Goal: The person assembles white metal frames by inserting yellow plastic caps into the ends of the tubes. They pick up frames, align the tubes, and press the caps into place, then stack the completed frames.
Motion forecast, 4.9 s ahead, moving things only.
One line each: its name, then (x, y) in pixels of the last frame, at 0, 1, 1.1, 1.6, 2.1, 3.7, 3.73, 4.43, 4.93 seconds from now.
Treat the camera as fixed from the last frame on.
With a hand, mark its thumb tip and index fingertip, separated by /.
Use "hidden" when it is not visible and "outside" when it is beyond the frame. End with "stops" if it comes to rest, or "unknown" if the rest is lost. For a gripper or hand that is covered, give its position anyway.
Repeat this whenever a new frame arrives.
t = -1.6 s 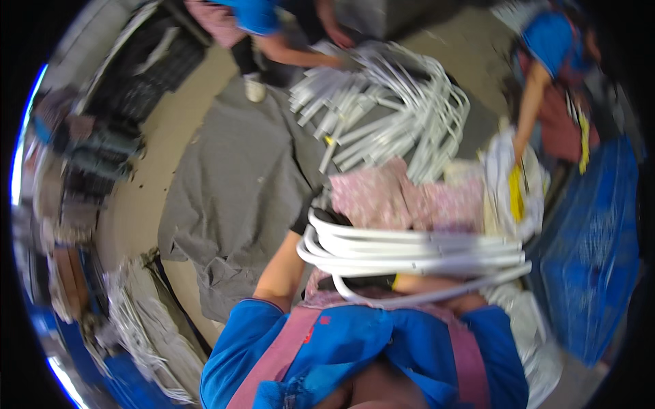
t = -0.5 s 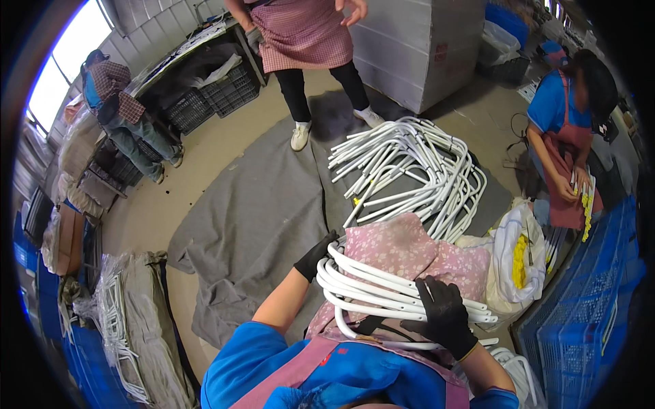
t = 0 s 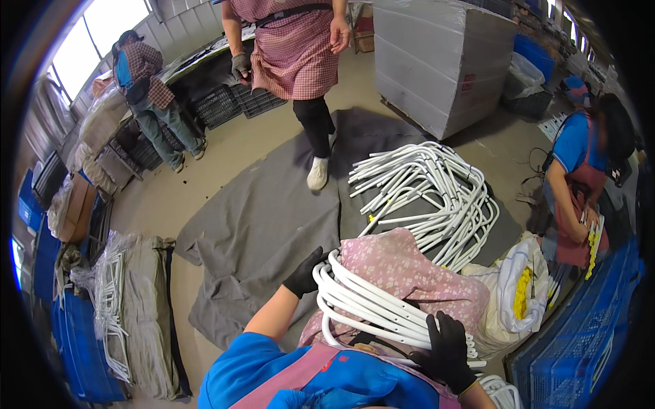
bundle of white bent metal tubes: (387, 310) (383, 314) (383, 314) (384, 328) (410, 332) (405, 327) (407, 325) (413, 327) (415, 326)
yellow plastic cap: hidden hidden hidden hidden hidden (495, 337) (491, 339) (482, 335) (474, 334)
left hand: (320, 247)/(339, 253) (344, 262)/(355, 256) (346, 265)/(356, 256) (330, 259)/(340, 253) (408, 315)/(419, 299) (445, 330)/(435, 320) (446, 328)/(436, 318) (443, 326)/(436, 316) (440, 326)/(436, 316)
right hand: (411, 356)/(432, 318) (379, 360)/(398, 317) (384, 362)/(401, 320) (449, 349)/(475, 330) (523, 305)/(517, 305) (490, 343)/(498, 331) (487, 343)/(495, 331) (478, 337)/(484, 333) (464, 337)/(470, 329)

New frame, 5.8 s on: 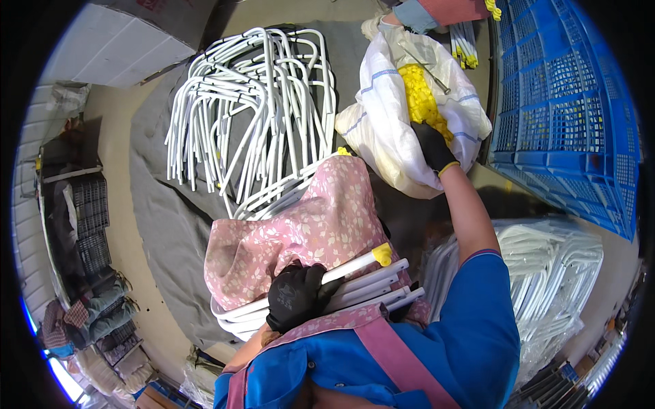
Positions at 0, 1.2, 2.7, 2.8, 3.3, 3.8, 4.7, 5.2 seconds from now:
yellow plastic cap: (382, 255) (359, 230) (367, 225) (368, 223) (367, 221) (370, 226) (367, 255) (367, 255)
yellow plastic cap: hidden (409, 199) (405, 212) (404, 213) (385, 228) (391, 233) stops
yellow plastic cap: hidden hidden hidden hidden hidden hidden (457, 179) (412, 239)
left hand: (336, 283)/(319, 277) (328, 268)/(320, 252) (337, 264)/(326, 251) (337, 263)/(325, 252) (334, 263)/(321, 256) (336, 271)/(324, 262) (331, 289)/(344, 282) (335, 295)/(331, 284)
right hand: (407, 132)/(407, 131) (406, 189)/(403, 191) (403, 223)/(395, 207) (400, 228)/(392, 210) (376, 248)/(373, 224) (415, 126)/(413, 123) (439, 181)/(440, 169) (418, 244)/(409, 225)

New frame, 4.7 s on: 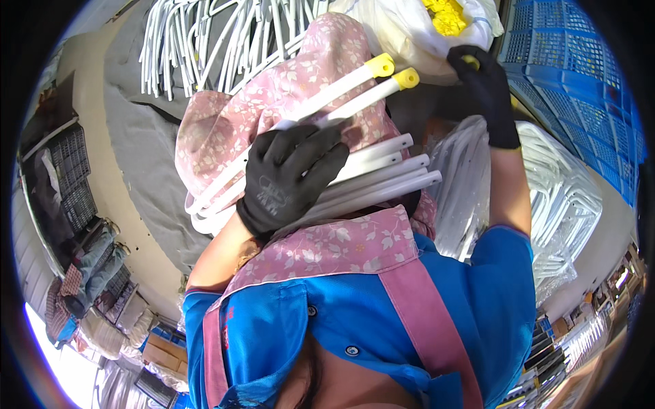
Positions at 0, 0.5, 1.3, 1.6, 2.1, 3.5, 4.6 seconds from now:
yellow plastic cap: (470, 62) (423, 106) (422, 126) (419, 131) (411, 160) (398, 131) (407, 116)
yellow plastic cap: hidden hidden hidden hidden hidden (447, 27) (415, 151)
left hand: (326, 159)/(342, 147) (329, 172)/(326, 156) (324, 164)/(324, 151) (315, 167)/(320, 152) (321, 177)/(316, 163) (325, 173)/(340, 158) (330, 185)/(322, 165)
right hand: (450, 60)/(450, 50) (430, 115)/(418, 94) (428, 133)/(415, 117) (422, 136)/(408, 120) (373, 160)/(367, 169) (441, 27)/(449, 23) (409, 132)/(396, 135)

